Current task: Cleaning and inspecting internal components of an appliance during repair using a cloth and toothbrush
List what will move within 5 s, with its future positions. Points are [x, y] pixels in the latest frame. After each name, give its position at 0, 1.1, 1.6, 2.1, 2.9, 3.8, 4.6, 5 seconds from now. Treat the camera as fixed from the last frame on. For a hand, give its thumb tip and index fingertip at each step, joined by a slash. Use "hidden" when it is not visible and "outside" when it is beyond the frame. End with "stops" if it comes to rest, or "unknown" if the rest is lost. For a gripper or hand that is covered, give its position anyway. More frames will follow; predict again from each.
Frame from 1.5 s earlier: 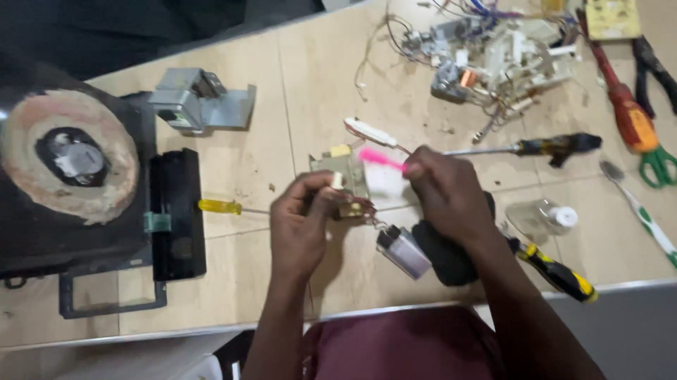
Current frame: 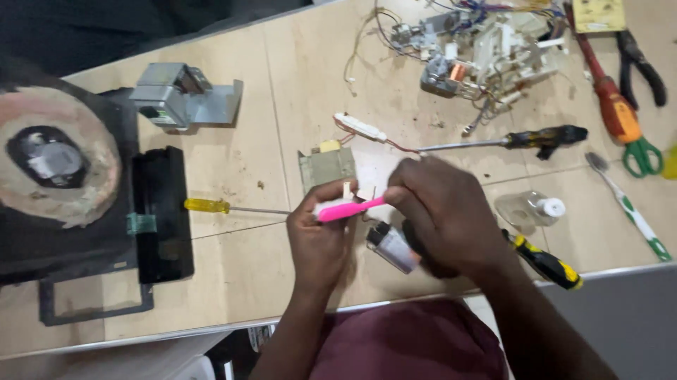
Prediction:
pink toothbrush: [365, 205] [444, 114] [444, 144] [448, 116] [399, 164] [471, 176] [441, 233] [448, 241]
white wire connectors with red leads: [347, 194] [372, 173] [388, 172] [375, 152] [367, 151] [386, 178] [378, 172] [376, 170]
left hand: [352, 198]/[348, 183] [378, 183]/[369, 177] [388, 186]/[380, 138] [368, 165]/[385, 137] [373, 166]/[334, 113] [386, 185]/[360, 139] [379, 182]/[379, 174] [377, 183]/[379, 164]
right hand: [385, 187]/[393, 194] [413, 160]/[427, 144] [396, 168]/[390, 159] [448, 130]/[439, 134] [428, 143]/[428, 157] [397, 189]/[396, 175] [433, 228]/[442, 193] [436, 244]/[437, 231]

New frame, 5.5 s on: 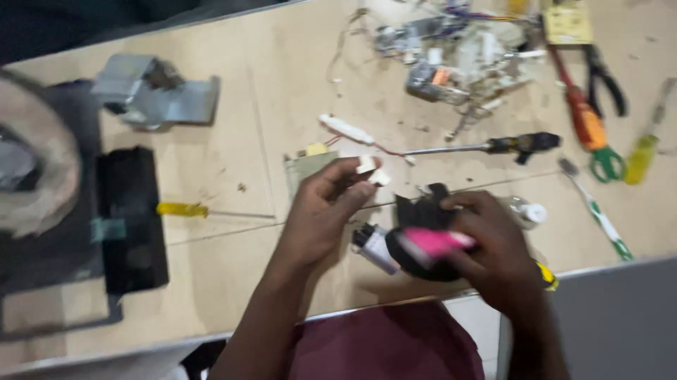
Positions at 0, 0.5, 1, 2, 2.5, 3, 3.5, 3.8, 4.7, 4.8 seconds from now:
pink toothbrush: [442, 242] [491, 183] [400, 259] [422, 214] [421, 235] [455, 134] [490, 175] [471, 155] [412, 228] [394, 228]
black cloth: [423, 234] [407, 236] [380, 238] [374, 231] [371, 232] [403, 231] [403, 241] [413, 224] [480, 261] [475, 252]
white wire connectors with red leads: [372, 171] [386, 176] [383, 175] [369, 167] [367, 166] [385, 186] [379, 194] [381, 195] [367, 205] [362, 203]
left hand: [374, 190]/[375, 165] [384, 194]/[385, 173] [384, 197]/[394, 176] [370, 186]/[377, 160] [367, 187]/[374, 162] [387, 199]/[395, 168] [381, 202]/[377, 160] [390, 211]/[376, 159] [366, 215]/[365, 214] [356, 215]/[358, 210]
right hand: [436, 245]/[447, 241] [415, 181]/[417, 171] [387, 212]/[384, 200] [371, 182]/[386, 168] [382, 180]/[395, 171] [402, 182]/[405, 173] [401, 187]/[405, 179] [398, 177]/[398, 172] [386, 210]/[383, 207] [391, 201]/[386, 198]

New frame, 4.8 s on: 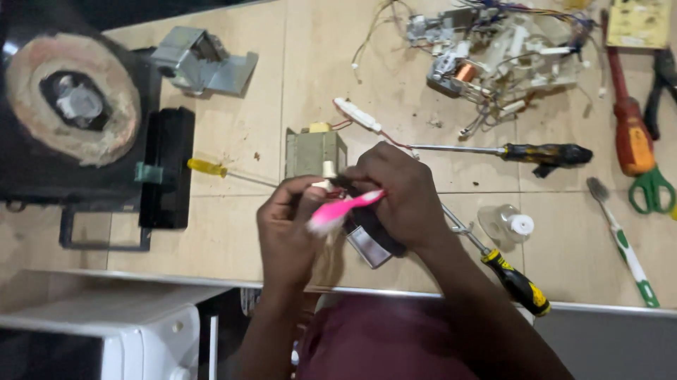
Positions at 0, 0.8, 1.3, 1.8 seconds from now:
pink toothbrush: [347, 207] [328, 207] [414, 130] [332, 201]
black cloth: [379, 230] [351, 197] [352, 181] [346, 206]
white wire connectors with red leads: [327, 179] [322, 159] [333, 171] [314, 163]
left hand: [317, 188]/[323, 185] [306, 165]/[310, 168] [324, 174]/[329, 174] [304, 175]/[309, 175]
right hand: [347, 179]/[347, 177] [323, 183]/[337, 182] [353, 139]/[360, 135] [337, 177]/[343, 169]

